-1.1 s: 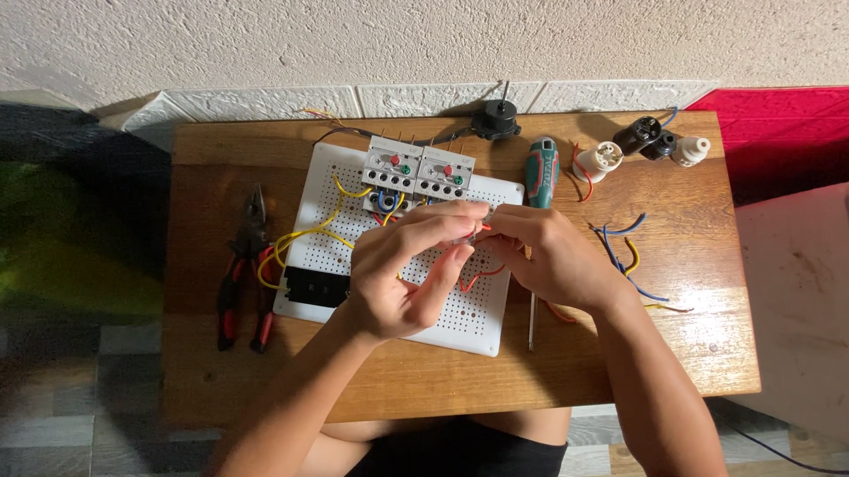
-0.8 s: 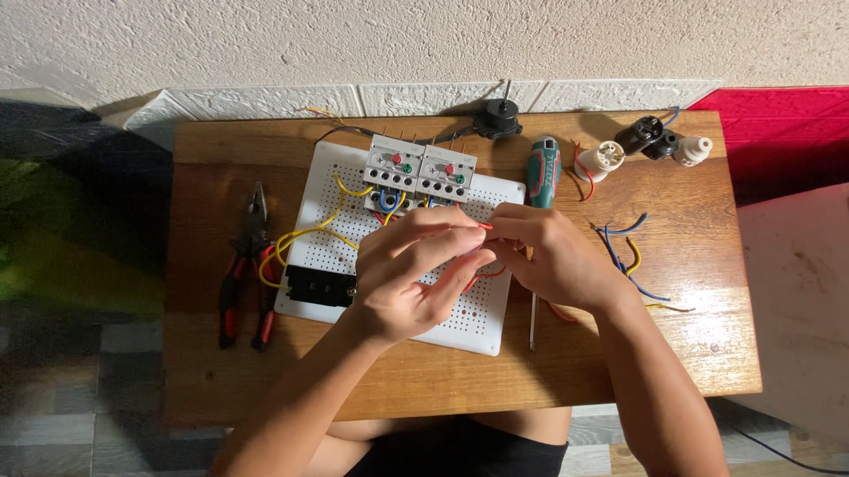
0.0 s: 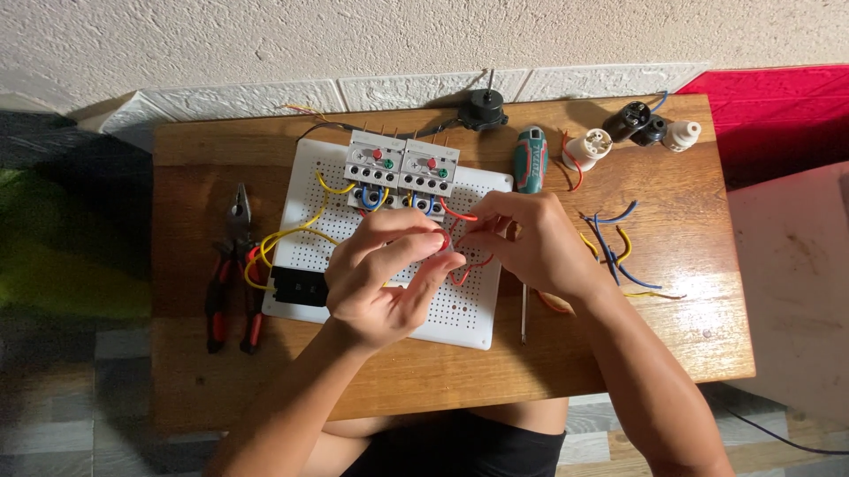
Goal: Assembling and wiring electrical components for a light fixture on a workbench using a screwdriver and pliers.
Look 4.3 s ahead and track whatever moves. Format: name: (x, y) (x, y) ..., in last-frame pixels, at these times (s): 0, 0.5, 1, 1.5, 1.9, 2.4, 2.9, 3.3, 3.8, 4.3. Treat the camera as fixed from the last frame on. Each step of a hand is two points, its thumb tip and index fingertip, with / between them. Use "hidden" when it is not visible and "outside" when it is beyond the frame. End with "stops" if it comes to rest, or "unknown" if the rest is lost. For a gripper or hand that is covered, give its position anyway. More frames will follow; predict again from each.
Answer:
left hand: (450, 257)/(441, 242) (444, 263)/(448, 243) (441, 263)/(446, 243) (461, 255)/(460, 236) (452, 251)/(448, 225) (451, 251)/(450, 226) (460, 254)/(453, 230) (454, 254)/(450, 232) (456, 247)/(444, 223) (443, 251)/(443, 221)
right hand: (471, 239)/(467, 225) (468, 238)/(480, 139) (464, 239)/(474, 135) (466, 240)/(467, 140) stops

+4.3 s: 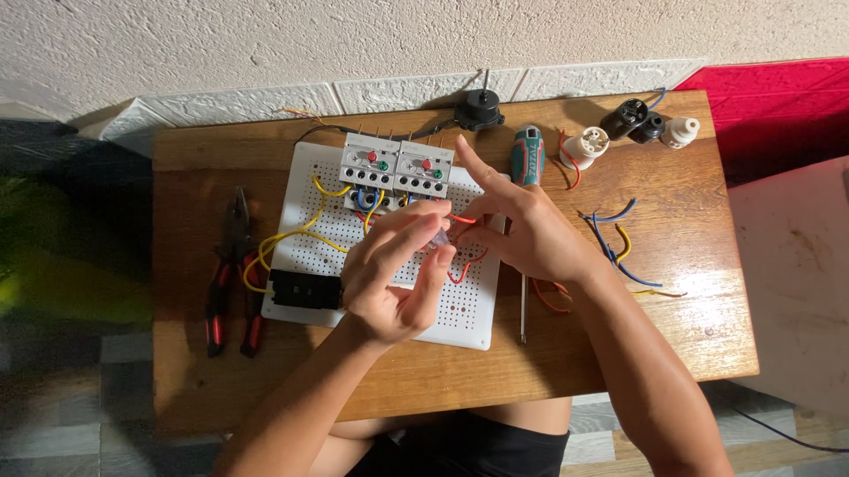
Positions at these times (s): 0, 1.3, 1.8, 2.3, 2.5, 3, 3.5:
thin red wire: (466, 266) (449, 304) (442, 325) (482, 361) stops
long blue wire piece: (620, 266) (620, 266) (620, 266) (620, 266) (620, 266) (620, 266) (637, 293)
left hand: (440, 252)/(438, 222) (461, 243)/(441, 226) stops
right hand: (466, 236)/(458, 139) (471, 365)/(449, 311) (435, 375)/(423, 344) (530, 393)/(525, 367) (648, 321)/(661, 296) (631, 336)/(643, 318) (646, 331)/(636, 315)

